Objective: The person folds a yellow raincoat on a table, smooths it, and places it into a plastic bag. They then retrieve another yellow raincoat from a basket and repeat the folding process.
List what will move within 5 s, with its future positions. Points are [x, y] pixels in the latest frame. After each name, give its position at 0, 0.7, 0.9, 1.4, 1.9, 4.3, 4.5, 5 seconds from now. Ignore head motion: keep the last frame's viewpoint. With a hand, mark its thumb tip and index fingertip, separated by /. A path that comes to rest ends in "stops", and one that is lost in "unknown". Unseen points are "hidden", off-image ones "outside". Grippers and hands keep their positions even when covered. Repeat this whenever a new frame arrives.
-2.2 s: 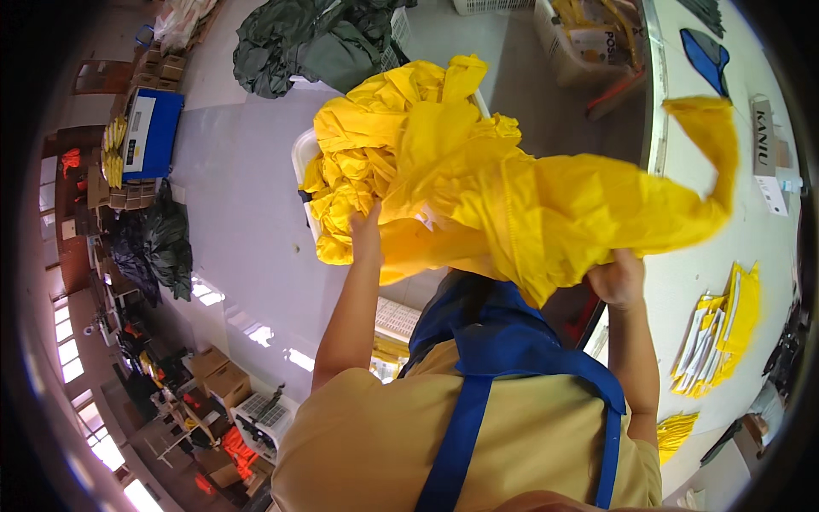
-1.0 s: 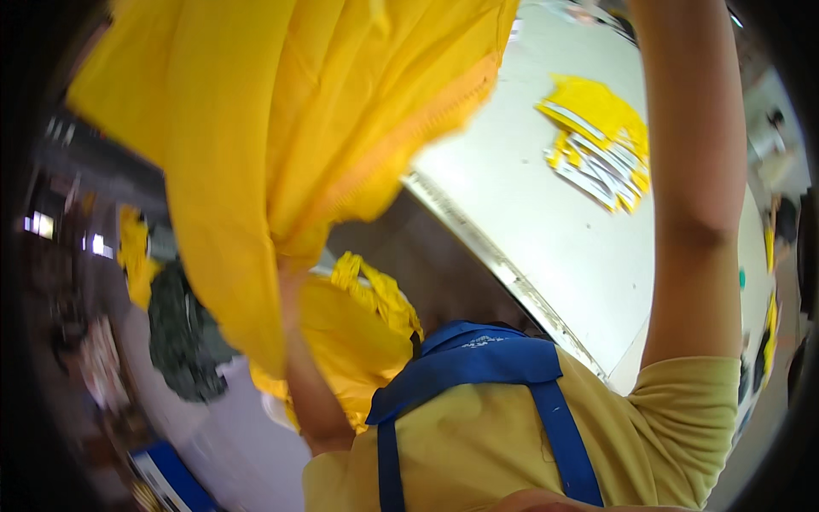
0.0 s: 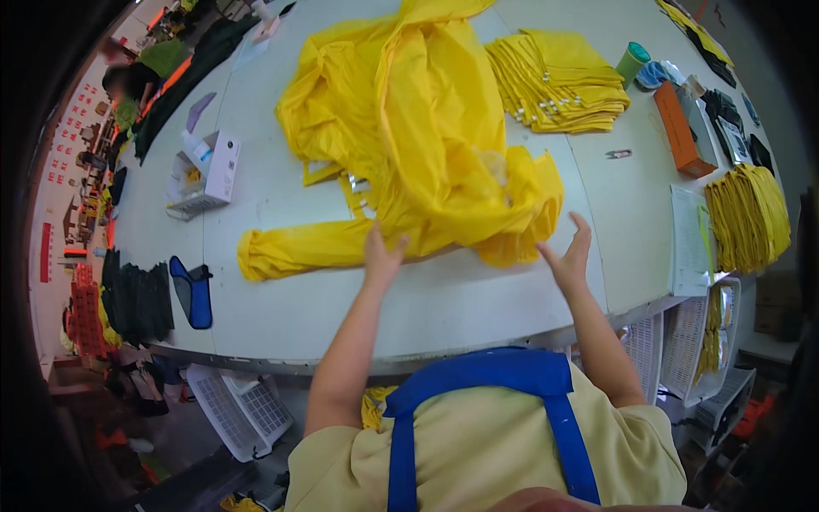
yellow hooded raincoat: [422, 160] [389, 221] [392, 218] [408, 209] [352, 178] [447, 250] [456, 255] [458, 250]
left hand: [405, 233]/[378, 212] [298, 270]/[297, 261] [407, 314]/[414, 309] [397, 140]/[399, 131] unknown
right hand: [536, 246]/[563, 220] [553, 307]/[545, 299] [496, 354]/[494, 339] [513, 266]/[497, 263] [375, 266]/[363, 250] [491, 324]/[479, 314] [511, 352]/[528, 315] [579, 296]/[574, 291]

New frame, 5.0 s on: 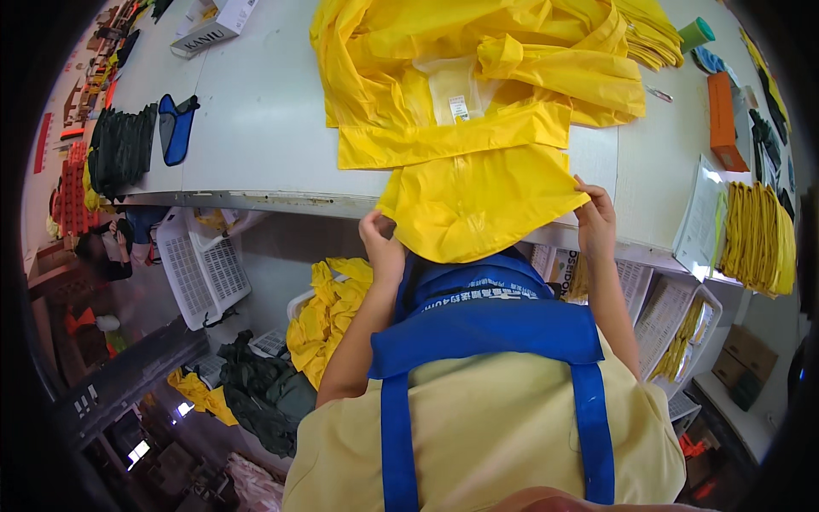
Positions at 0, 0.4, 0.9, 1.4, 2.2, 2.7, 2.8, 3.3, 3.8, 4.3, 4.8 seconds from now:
yellow hooded raincoat: [467, 96] [480, 99] [477, 107] [478, 109] [486, 124] [482, 117] [484, 112] [488, 113] [485, 125] [482, 121] [488, 111]
left hand: [401, 224]/[394, 217] [411, 203]/[407, 201] [393, 224]/[385, 204] [388, 209]/[391, 203] [486, 271]/[496, 249] [487, 246]/[504, 193] [491, 230]/[506, 172] [488, 258]/[502, 211] [480, 248]/[487, 212] [472, 247]/[476, 215] [395, 208]/[393, 207]
right hand: [586, 195]/[583, 187] [589, 162]/[595, 150] [533, 260]/[530, 257] [600, 199]/[595, 191] [612, 204]/[604, 199] [508, 239]/[513, 182] [515, 222]/[517, 165] [519, 264]/[515, 219] [515, 176]/[506, 150] [485, 215]/[479, 196] [654, 106]/[655, 95]

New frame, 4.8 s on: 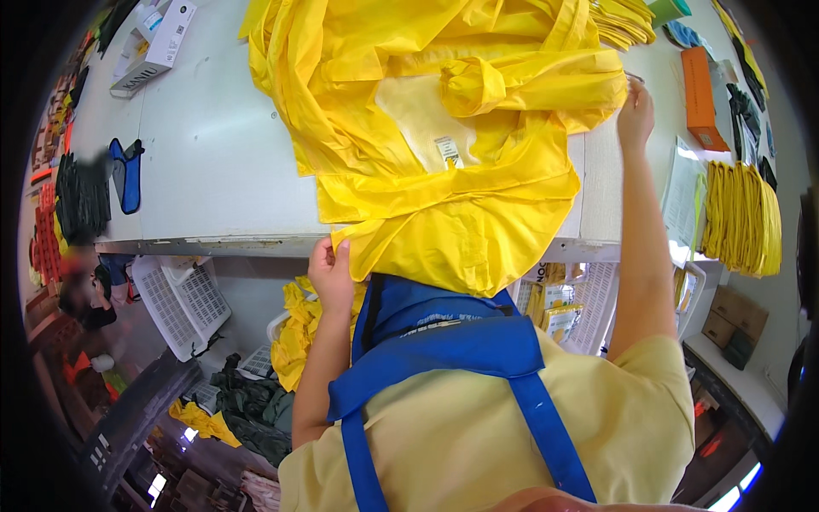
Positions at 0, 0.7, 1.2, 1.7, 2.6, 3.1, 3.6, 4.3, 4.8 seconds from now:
yellow hooded raincoat: [435, 122] [434, 134] [426, 138] [425, 144] [438, 140] [437, 142] [433, 131] [442, 117] [439, 108]
small thread snips: [635, 78] [549, 145] [395, 214] [505, 194] [611, 182] [622, 184] stops
left hand: [345, 243]/[343, 241] [379, 246]/[372, 240] [393, 251]/[388, 239] [395, 248]/[385, 249] [367, 262]/[323, 228] [369, 263]/[353, 241] [481, 225]/[485, 203] [464, 234]/[464, 175] [472, 247]/[486, 210]
right hand: [627, 95]/[628, 83] [561, 153]/[549, 144] [384, 230]/[389, 235] [424, 223]/[424, 213] [604, 180]/[612, 171] [477, 189]/[468, 174] [490, 147]/[495, 131] [491, 254]/[472, 230] [510, 262]/[492, 245]

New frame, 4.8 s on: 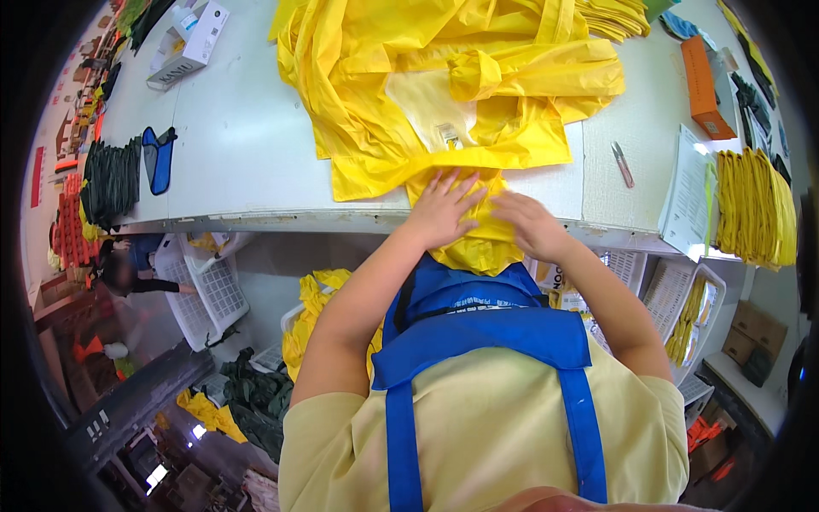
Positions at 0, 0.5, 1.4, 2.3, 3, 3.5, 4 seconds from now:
yellow hooded raincoat: [442, 96] [439, 99] [425, 45] [426, 44] [427, 37] [427, 42] [424, 29]
left hand: [477, 227]/[489, 190] [479, 210]/[491, 185] [470, 223]/[466, 211] [460, 193]/[455, 182] [450, 170]/[445, 158] [433, 163]/[429, 153] [423, 154]/[428, 139]
right hand: [514, 240]/[495, 223] [498, 227]/[500, 217] [477, 214]/[476, 204] [479, 197]/[476, 166] [474, 164]/[477, 158] [475, 167]/[480, 154] [481, 151]/[483, 137]

